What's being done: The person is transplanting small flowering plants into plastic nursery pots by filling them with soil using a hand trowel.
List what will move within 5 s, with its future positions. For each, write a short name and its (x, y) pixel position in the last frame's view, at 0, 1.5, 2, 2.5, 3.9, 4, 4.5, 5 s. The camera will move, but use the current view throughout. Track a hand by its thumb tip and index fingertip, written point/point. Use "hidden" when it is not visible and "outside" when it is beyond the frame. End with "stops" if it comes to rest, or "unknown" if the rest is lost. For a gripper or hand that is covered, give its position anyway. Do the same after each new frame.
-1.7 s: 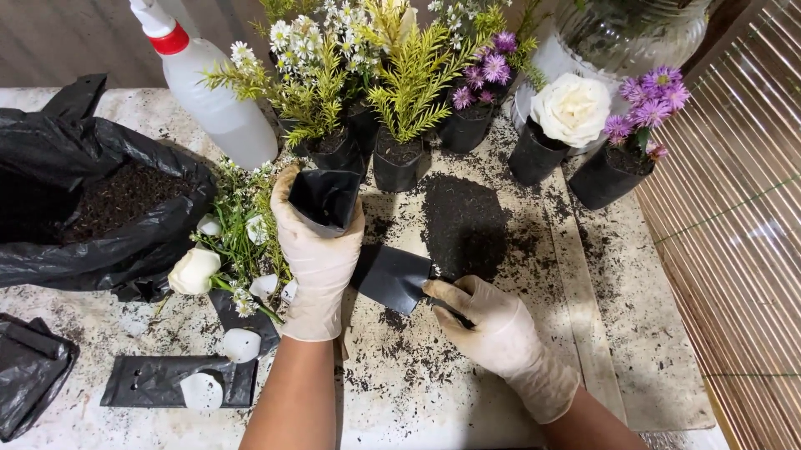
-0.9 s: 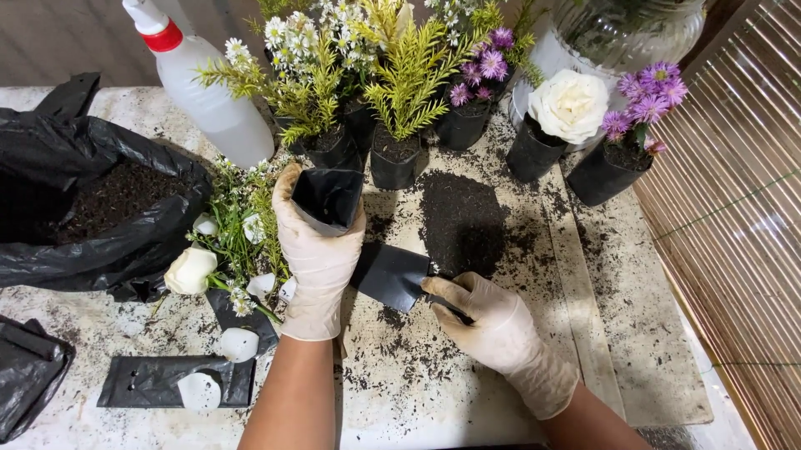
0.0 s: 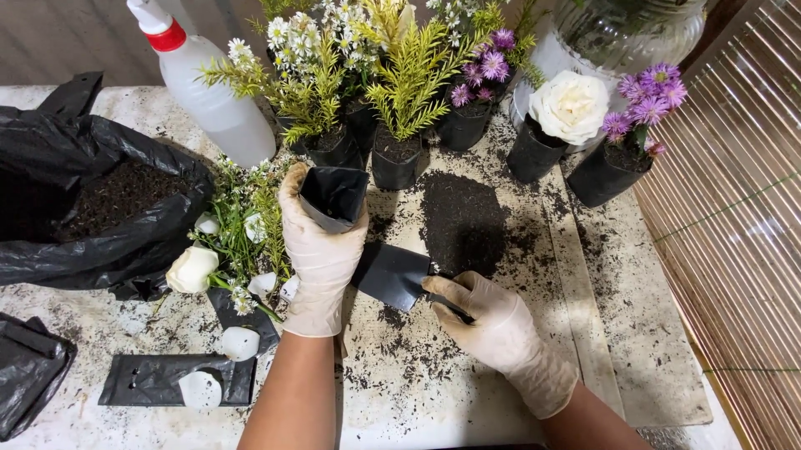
black hand trowel: (417, 284) (514, 258) (483, 277) (480, 204) (568, 234) (575, 238) (596, 270) (579, 253)
black plastic nursery pot: (333, 198) (331, 195) (331, 196) (335, 195) (386, 211) (391, 214) (405, 221) (410, 222)
left hand: (360, 202)/(301, 169) (356, 199)/(298, 164) (355, 200)/(296, 167) (365, 193)/(310, 160) (407, 230)/(365, 172) (410, 232)/(377, 180) (410, 244)/(391, 194) (415, 243)/(396, 199)
right hand: (442, 302)/(424, 278) (517, 272)/(534, 256) (487, 292)/(497, 275) (466, 225)/(479, 198) (568, 260)/(585, 226) (582, 252)/(588, 228) (620, 271)/(625, 267) (599, 262)/(608, 252)

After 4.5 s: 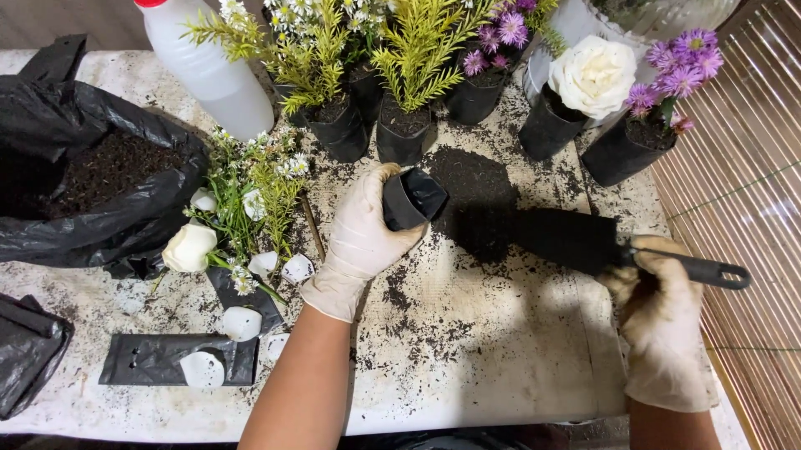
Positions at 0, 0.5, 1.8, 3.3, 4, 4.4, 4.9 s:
black hand trowel: (613, 251) (596, 233) (621, 186) (592, 184) (457, 155) (589, 142) (607, 216)
black plastic nursery pot: (414, 199) (420, 200) (431, 195) (435, 193) (422, 185) stops
left hand: (419, 223)/(400, 169) (424, 222)/(405, 175) (413, 219)/(408, 189) (404, 196)/(402, 175) (419, 218)/(413, 192) (409, 217)/(397, 218) (408, 215)/(393, 217)
right hand: (638, 253)/(644, 248) (617, 243)/(626, 233) (634, 194)/(668, 189) (621, 183)/(631, 174) (439, 165)/(445, 147) (600, 130)/(612, 125) (631, 192)/(644, 197)

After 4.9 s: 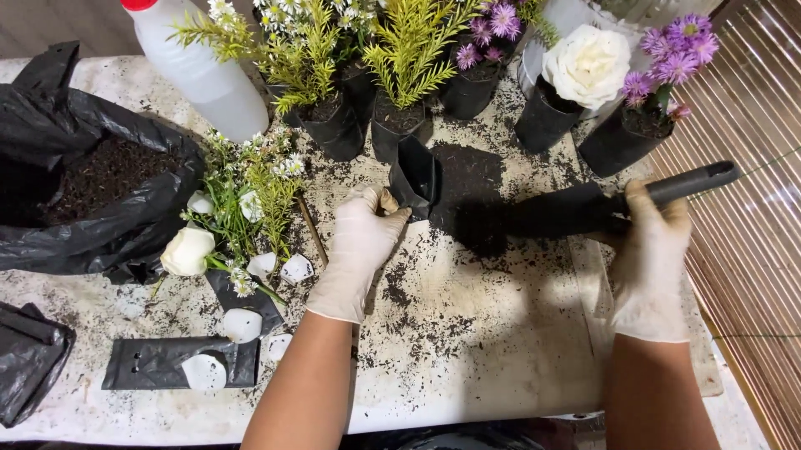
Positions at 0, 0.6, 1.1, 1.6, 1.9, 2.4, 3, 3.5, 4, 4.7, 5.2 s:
black hand trowel: (605, 206) (593, 197) (541, 142) (589, 167) (582, 181) (590, 186) (529, 139) (608, 215) (576, 207) (568, 146) (575, 148)
right hand: (628, 182)/(641, 186) (625, 188)/(622, 192) (557, 131)/(572, 118) (595, 178)/(621, 169) (598, 176)/(610, 175) (616, 179)/(618, 179) (540, 142)/(557, 121) (619, 186)/(627, 183) (604, 194)/(604, 192) (600, 127)/(603, 127) (590, 149)/(621, 137)

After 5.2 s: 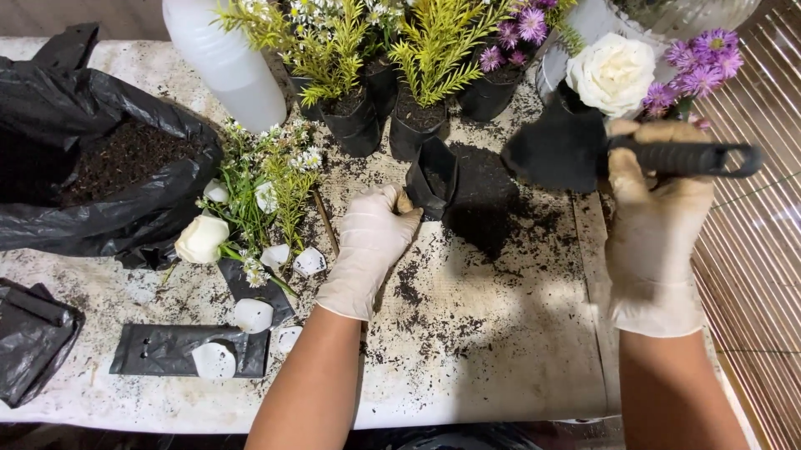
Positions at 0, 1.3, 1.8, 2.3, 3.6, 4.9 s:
black hand trowel: (598, 153) (590, 196) (564, 148) (634, 201) (561, 138) (575, 192)
right hand: (613, 155)/(647, 144) (621, 196)/(624, 194) (591, 132)/(607, 127) (662, 169)/(678, 170) (579, 116)/(599, 105) (604, 182)/(611, 180)

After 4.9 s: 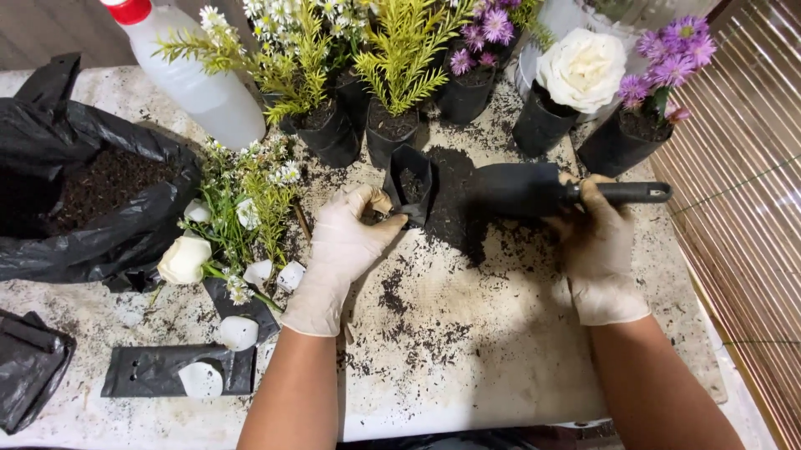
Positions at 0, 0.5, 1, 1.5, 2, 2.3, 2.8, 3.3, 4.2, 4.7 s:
black hand trowel: (558, 191) (554, 147) (592, 135) (561, 204) (568, 190) (547, 147) (584, 185) (564, 217) (535, 143) (594, 182)
left hand: (405, 219)/(385, 215) (398, 216)/(388, 219) (408, 220)/(381, 187) (365, 197)/(372, 158) (362, 196)/(379, 155) (362, 189)/(388, 154) (334, 193)/(382, 156) (331, 193)/(373, 153) (334, 198)/(377, 154) (341, 198)/(377, 156)
right hand: (586, 180)/(594, 177) (582, 130)/(592, 126) (611, 107)/(635, 103) (588, 186)/(592, 188) (599, 185)/(604, 187) (577, 115)/(587, 115) (602, 148)/(607, 145) (590, 191)/(596, 193) (568, 118)/(578, 111) (606, 176)/(632, 169)

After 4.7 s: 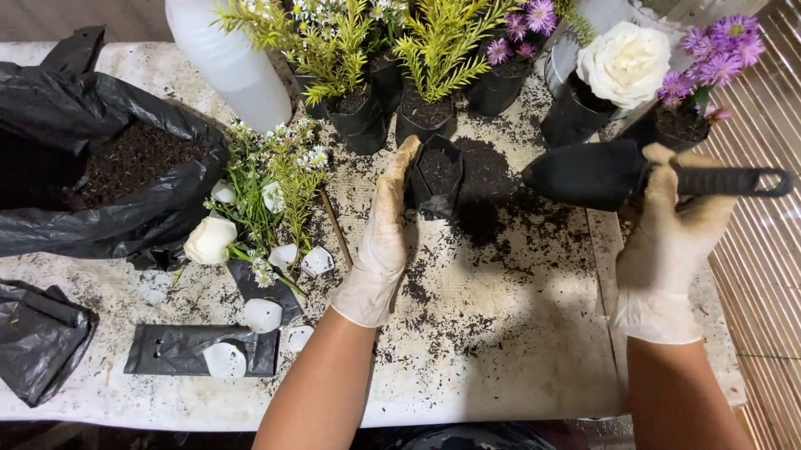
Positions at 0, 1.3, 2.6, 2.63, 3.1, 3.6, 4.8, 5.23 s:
black hand trowel: (638, 176) (558, 126) (602, 146) (597, 143) (523, 117) (601, 199) (521, 126) (538, 222)
thin wooden stick: (337, 228) (337, 228) (337, 228) (337, 228) (337, 228) (337, 228) (337, 228) (363, 291)
left hand: (378, 182)/(411, 143) (391, 181)/(423, 148) (393, 183)/(422, 146) (393, 182)/(423, 147) (393, 183)/(420, 147) (377, 192)/(393, 150) (390, 177)/(411, 134) (335, 193)/(318, 202)
right hand: (651, 171)/(680, 164) (567, 107)/(581, 92) (641, 126)/(649, 126) (632, 119)/(643, 115) (527, 113)/(540, 97) (633, 179)/(637, 181) (525, 119)/(546, 96) (535, 254)/(525, 253)

